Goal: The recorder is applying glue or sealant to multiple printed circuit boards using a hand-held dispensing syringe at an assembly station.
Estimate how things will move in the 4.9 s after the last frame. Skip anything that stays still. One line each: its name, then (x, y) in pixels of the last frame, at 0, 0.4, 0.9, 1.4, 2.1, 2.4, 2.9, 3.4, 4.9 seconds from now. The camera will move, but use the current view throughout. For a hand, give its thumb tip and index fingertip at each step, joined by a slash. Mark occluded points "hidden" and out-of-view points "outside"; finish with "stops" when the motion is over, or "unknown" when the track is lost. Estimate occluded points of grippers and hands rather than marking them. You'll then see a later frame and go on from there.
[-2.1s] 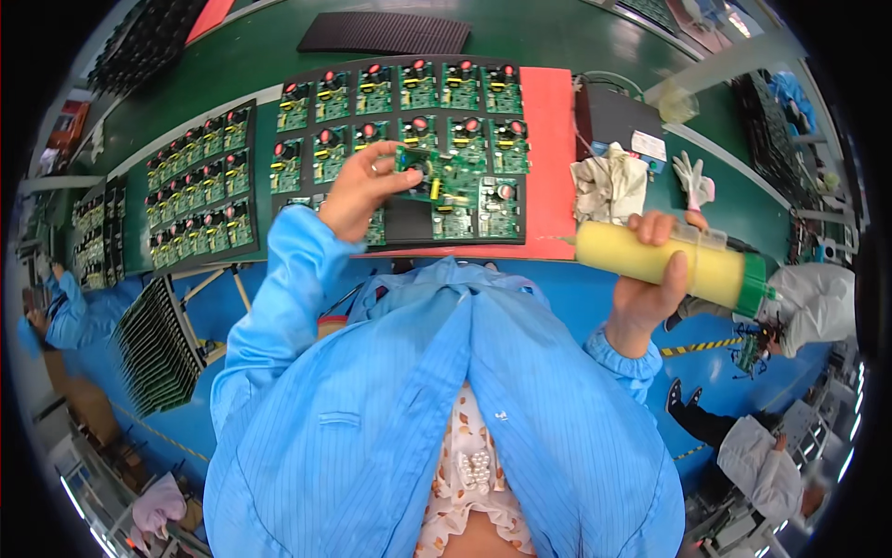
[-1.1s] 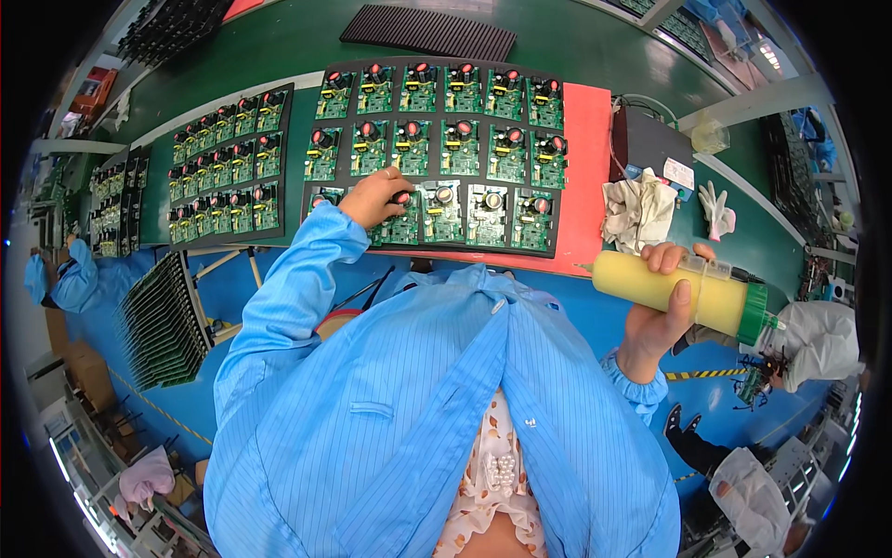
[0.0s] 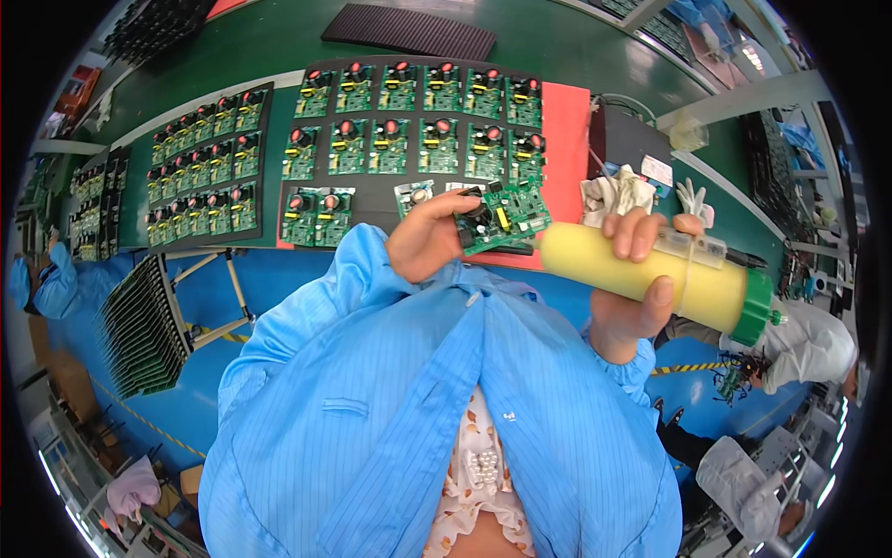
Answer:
yellow glue syringe with green cap: (652, 276) (638, 284) (630, 285) (628, 302) (646, 303) (654, 304) (666, 305) (651, 286) hidden
green circuit board: (502, 216) (528, 217) (532, 220) (528, 216) (529, 215) (529, 214) (544, 226) (552, 239) (565, 242)
left hand: (472, 202)/(484, 189) (512, 215)/(509, 204) (525, 218)/(516, 205) (530, 218)/(514, 207) (530, 218)/(512, 206) (530, 217)/(511, 205) (525, 231)/(518, 200) (531, 243)/(531, 208) (519, 247)/(525, 213)
right hand: (662, 291)/(682, 217) (626, 294)/(659, 226) (615, 288)/(650, 234) (598, 303)/(642, 245) unknown

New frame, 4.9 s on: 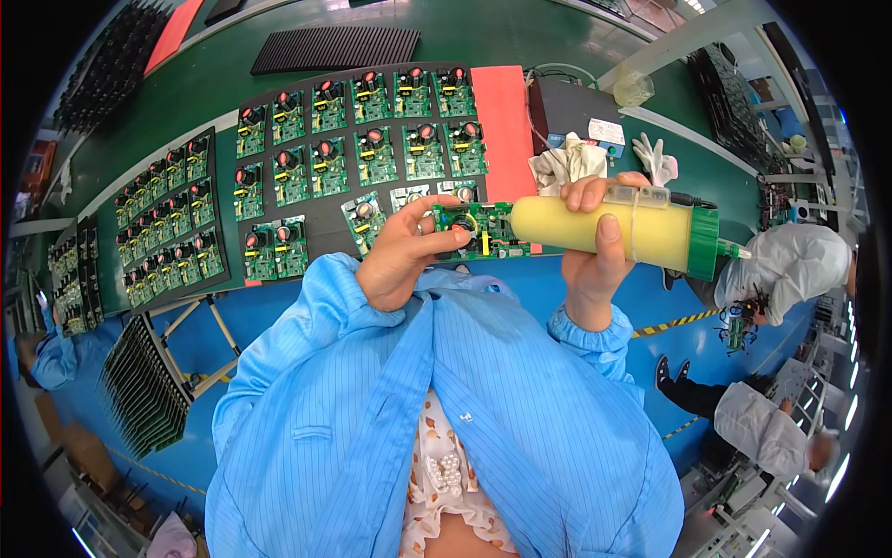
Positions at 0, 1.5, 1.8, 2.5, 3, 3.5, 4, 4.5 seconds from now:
yellow glue syringe with green cap: hidden hidden (624, 235) (616, 232) (607, 236) (607, 229) (614, 235) hidden
green circuit board: (479, 230) (481, 223) (476, 219) (302, 239) (314, 237) (305, 238) stops
left hand: (459, 241)/(461, 205) (453, 237)/(448, 199) (447, 234)/(443, 198) (311, 222)/(315, 192) (329, 219)/(333, 199) (368, 219)/(370, 194) (300, 235)/(297, 204) (271, 259)/(263, 225)

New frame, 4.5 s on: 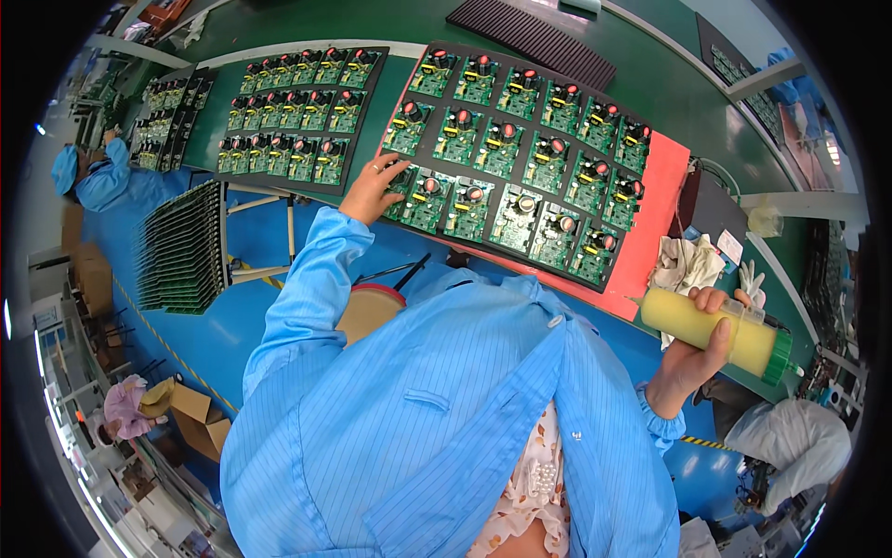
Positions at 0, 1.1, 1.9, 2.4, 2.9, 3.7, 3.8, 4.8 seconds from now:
yellow glue syringe with green cap: hidden (712, 332) (718, 342) (700, 346) (690, 347) (679, 366) (682, 366) (690, 377)
green circuit board: (425, 199) (425, 202) (562, 219) (607, 254) stops
left hand: (395, 199)/(405, 164) (425, 202)/(440, 176) (543, 201)/(555, 195) (601, 250)/(607, 238) (606, 254)/(607, 242) (619, 254)/(604, 233) stops

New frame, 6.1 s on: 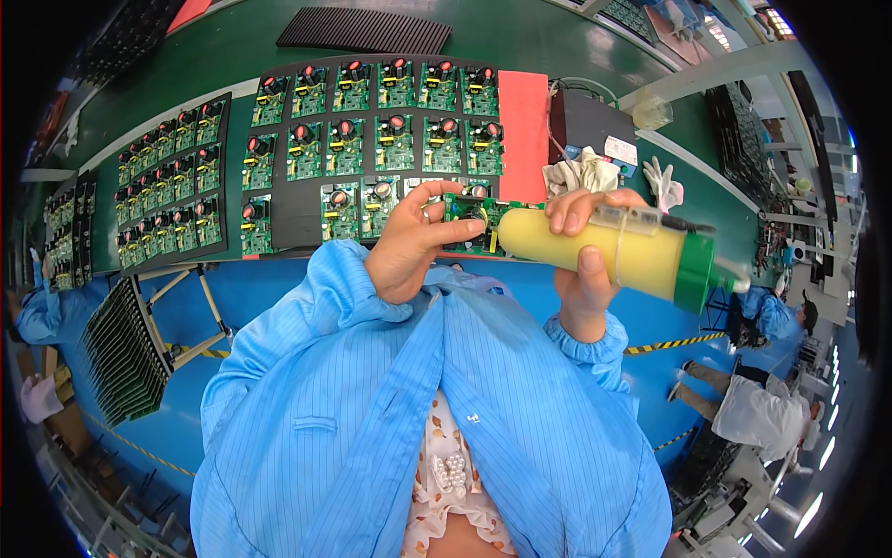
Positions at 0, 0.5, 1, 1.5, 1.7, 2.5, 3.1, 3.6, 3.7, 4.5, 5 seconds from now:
yellow glue syringe with green cap: (605, 251) (601, 235) (621, 243) (625, 242) (630, 247) (624, 246) (627, 249) (619, 237) (616, 236) (605, 231) (609, 231)
green circuit board: (484, 226) (479, 228) (482, 230) (484, 229) (479, 222) (478, 221) (459, 211) (285, 227) (290, 228) (296, 221) (296, 221)
left hand: (475, 229)/(465, 190) (470, 235)/(460, 196) (470, 236)/(459, 197) (464, 232)/(458, 196) (462, 229)/(449, 189) (460, 231)/(449, 189) (429, 220)/(417, 183) (279, 227)/(287, 190) (287, 223)/(298, 191) (311, 139)/(317, 117) (317, 87)/(324, 70)
right hand: (582, 251)/(615, 191) (594, 236)/(607, 174) (617, 238)/(637, 183) (625, 236)/(643, 187) (630, 239)/(648, 195) (615, 237)/(635, 195) (636, 244)/(646, 197) (632, 230)/(634, 184) (626, 230)/(627, 181) (611, 222)/(616, 174) (617, 221)/(623, 178)

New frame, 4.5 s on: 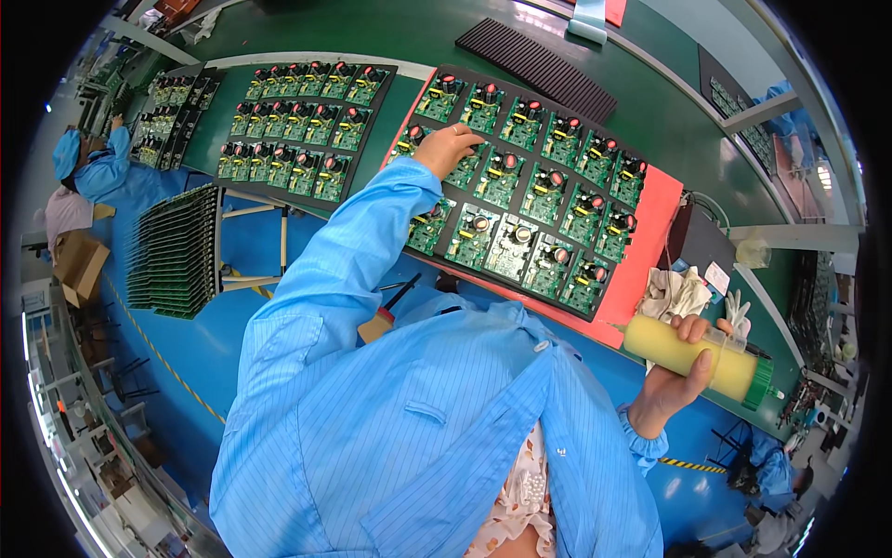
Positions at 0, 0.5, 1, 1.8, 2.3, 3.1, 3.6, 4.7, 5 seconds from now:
yellow glue syringe with green cap: (698, 359) (701, 361) (702, 361) (702, 344) (707, 347) (713, 366) (713, 369) (704, 367) (702, 378)
left hand: (469, 152)/(484, 135) (490, 105)/(503, 93) (445, 89)/(459, 74) (527, 122)/(543, 109) (565, 131)/(581, 124) (615, 157)/(628, 147) (640, 172)/(651, 164) (505, 170)/(522, 156) (545, 187)/(560, 174)
right hand: (708, 356)/(723, 317) (712, 356)/(726, 322) (714, 354)/(727, 325) (709, 334)/(721, 310) (713, 342)/(726, 318) (719, 356)/(732, 337) (723, 357)/(732, 337) (714, 360)/(727, 335) (711, 372)/(725, 348)

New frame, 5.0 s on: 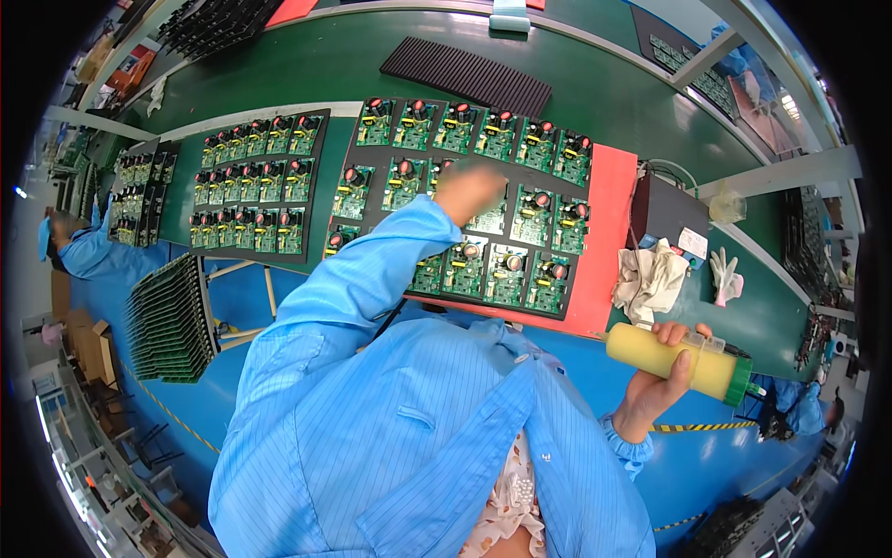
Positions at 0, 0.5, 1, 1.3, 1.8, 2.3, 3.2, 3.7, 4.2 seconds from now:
yellow glue syringe with green cap: (677, 361) (677, 367) (683, 374) (685, 373) (668, 346) (654, 338) (658, 366) (651, 377) (637, 375)
green circuit board: (340, 241) (340, 241) (340, 241) (340, 241) (340, 241) (333, 257) (480, 275) (554, 304) (556, 304)
left hand: (488, 195)/(500, 178) (533, 206)/(547, 192) (569, 212)/(584, 203) (547, 196)/(564, 185) (361, 173)/(366, 156) (340, 254)/(350, 230) (463, 258)/(480, 227) (535, 288)/(548, 272) (548, 294)/(555, 277)
right hand: (685, 354)/(700, 323) (683, 360)/(698, 330) (692, 367)/(707, 339) (694, 366)/(706, 338) (678, 336)/(688, 303) (663, 329)/(675, 293) (667, 372)/(688, 310) (644, 386)/(685, 326) (625, 385)/(665, 329)

